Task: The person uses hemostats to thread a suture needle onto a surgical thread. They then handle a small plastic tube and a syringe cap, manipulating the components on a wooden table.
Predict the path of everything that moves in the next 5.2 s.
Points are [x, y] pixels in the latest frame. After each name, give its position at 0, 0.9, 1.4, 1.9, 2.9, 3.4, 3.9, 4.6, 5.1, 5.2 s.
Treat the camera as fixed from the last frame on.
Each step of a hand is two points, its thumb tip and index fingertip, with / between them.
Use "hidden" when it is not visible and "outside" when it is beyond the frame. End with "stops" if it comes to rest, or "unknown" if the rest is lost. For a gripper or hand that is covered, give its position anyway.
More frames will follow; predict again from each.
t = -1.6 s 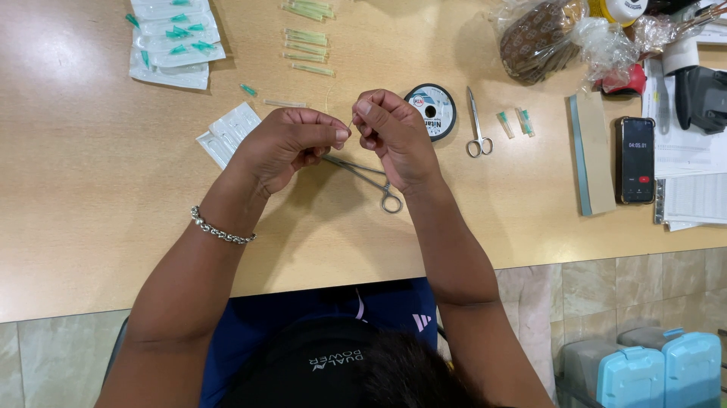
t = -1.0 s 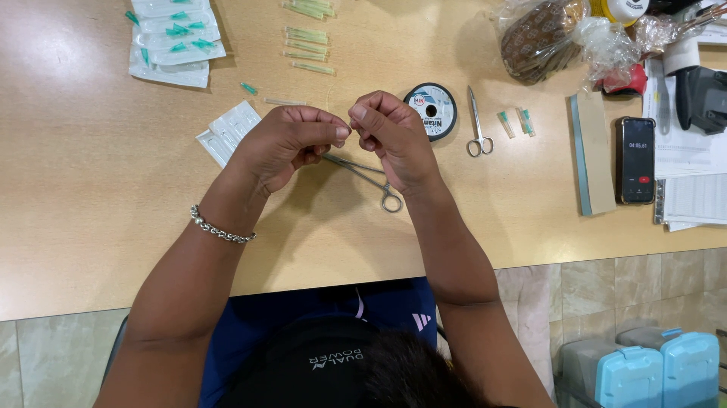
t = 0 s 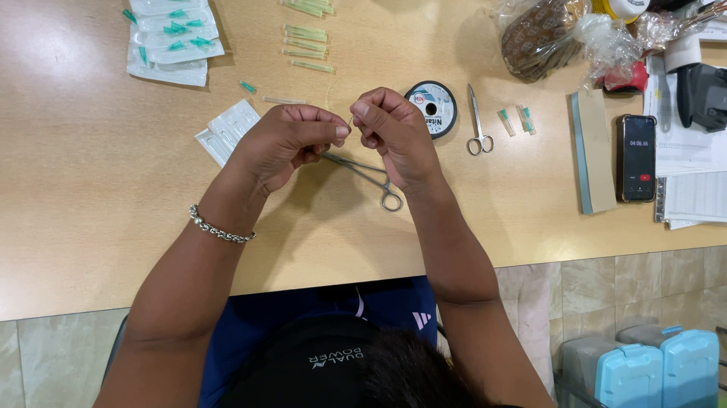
steel hemostat forceps: [361, 171] [361, 171] [361, 171] [361, 171] [360, 170] [366, 178] [384, 156] [360, 154] stops
thin suture needle with thread: [350, 125] [352, 128] [352, 128] [352, 128] [337, 110] [337, 108] [336, 101] [353, 121] stops
left hand: [345, 134]/[347, 129] [349, 136]/[349, 131] [349, 138]/[350, 132] [348, 138]/[349, 133] [337, 122]/[336, 119] [338, 122]/[336, 119] [337, 115]/[334, 110] [350, 136]/[349, 128] [343, 136]/[346, 126] [341, 137]/[346, 127]
right hand: [358, 104]/[361, 112] [364, 103]/[359, 111] [359, 110]/[363, 116] [360, 111]/[362, 116] [393, 197]/[389, 166] [410, 212]/[409, 185] [411, 253]/[363, 216] [421, 217]/[346, 213] [420, 211]/[356, 215] [420, 210]/[358, 216]

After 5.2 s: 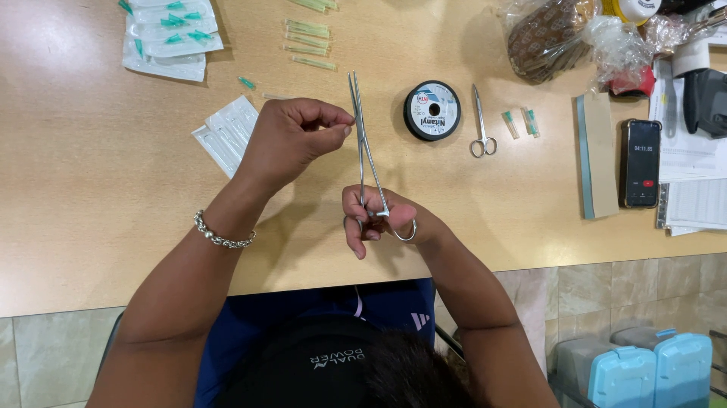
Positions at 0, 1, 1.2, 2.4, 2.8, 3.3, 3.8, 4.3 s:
right hand: [423, 214]/[359, 217] [407, 202]/[376, 216] [409, 206]/[363, 216] [433, 207]/[353, 219] [431, 204]/[354, 220] [427, 204]/[363, 224] [429, 197]/[370, 224] [423, 199]/[367, 225]

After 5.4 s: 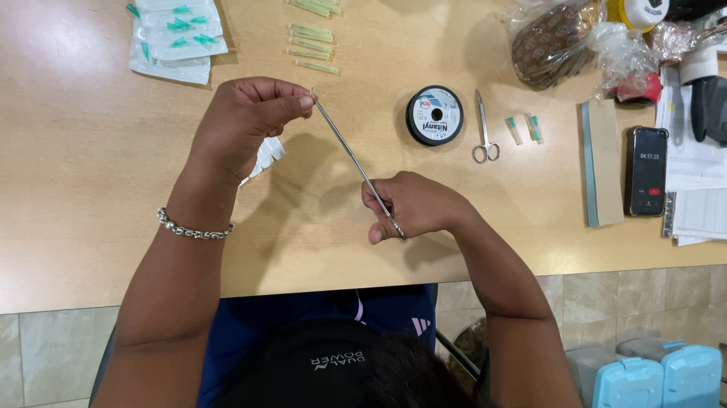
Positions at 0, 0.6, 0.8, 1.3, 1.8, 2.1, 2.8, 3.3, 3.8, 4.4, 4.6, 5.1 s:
steel hemostat forceps: [359, 168] [364, 172] [364, 171] [365, 170] [365, 169] [364, 169] [362, 169] [362, 170] [373, 165] [344, 206] stops
thin suture needle with thread: [312, 95] [318, 113] [317, 114] [316, 115] [314, 114] [314, 114] [313, 114] [313, 113] [313, 120] [302, 103] [309, 111] [350, 133]
left hand: [311, 104]/[310, 99] [319, 125]/[317, 115] [319, 126]/[317, 117] [317, 132]/[317, 119] [316, 132]/[318, 118] [315, 131]/[317, 117] [316, 130]/[317, 116] [315, 131]/[315, 116] [310, 126]/[312, 113] [302, 96]/[301, 93] [314, 107]/[312, 99] [349, 146]/[347, 137]
right hand: [367, 243]/[382, 211] [379, 242]/[396, 219] [374, 242]/[395, 223] [376, 241]/[399, 223] [375, 241]/[398, 224] [369, 235]/[397, 222] [365, 230]/[393, 221] [364, 231]/[393, 221] [372, 245]/[396, 214] [391, 232]/[394, 208] [365, 224]/[369, 207] [357, 125]/[350, 123]

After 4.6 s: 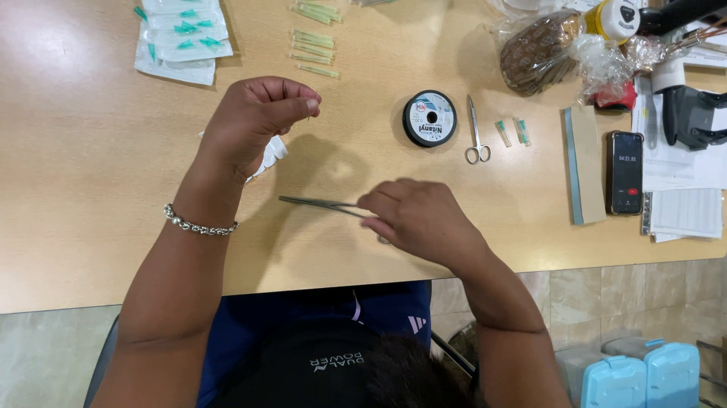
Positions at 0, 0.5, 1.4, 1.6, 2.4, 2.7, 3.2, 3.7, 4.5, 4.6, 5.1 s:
thin suture needle with thread: [314, 112] [352, 133] [359, 124] [343, 135] [367, 127] [360, 129] [357, 128] [347, 110] [363, 130] stops
left hand: [318, 108]/[316, 101] [351, 146]/[349, 138] [346, 129]/[351, 121] [333, 110]/[336, 96] [353, 138]/[360, 121] [351, 138]/[358, 121] [344, 128]/[351, 107] [349, 124]/[351, 102] [355, 148]/[362, 131] [357, 146]/[363, 130] [356, 136]/[363, 123]
right hand: [366, 221]/[370, 206] [359, 125]/[353, 124] [361, 128]/[358, 130] [351, 136]/[350, 135] [363, 129]/[364, 130] [369, 129]/[366, 128] [364, 133]/[361, 131] [355, 137]/[359, 135] [371, 126]/[365, 125] stops

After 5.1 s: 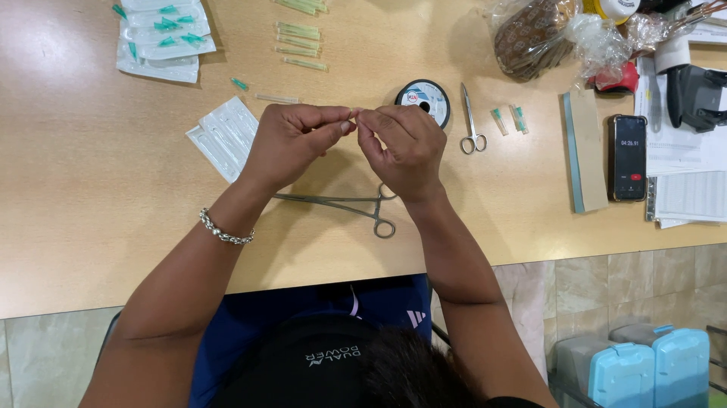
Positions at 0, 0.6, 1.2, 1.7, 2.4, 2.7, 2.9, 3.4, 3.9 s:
thin suture needle with thread: [354, 118] [351, 115] [346, 117] [349, 144] [345, 134] [348, 128] [348, 126] [348, 136] [348, 139]
left hand: [345, 129]/[352, 115] [347, 122]/[353, 109] [343, 126]/[344, 108] [348, 155]/[342, 116] [343, 140]/[338, 105] [347, 130]/[338, 106] [343, 130]/[337, 105] [345, 138]/[338, 105] [342, 144]/[337, 109]
right hand: [363, 114]/[358, 116] [365, 121]/[357, 126] [365, 124]/[366, 117] [347, 151]/[350, 112] [355, 127]/[350, 130] [359, 122]/[357, 125] [359, 121]/[356, 123] [328, 151]/[338, 116] [344, 152]/[335, 118]

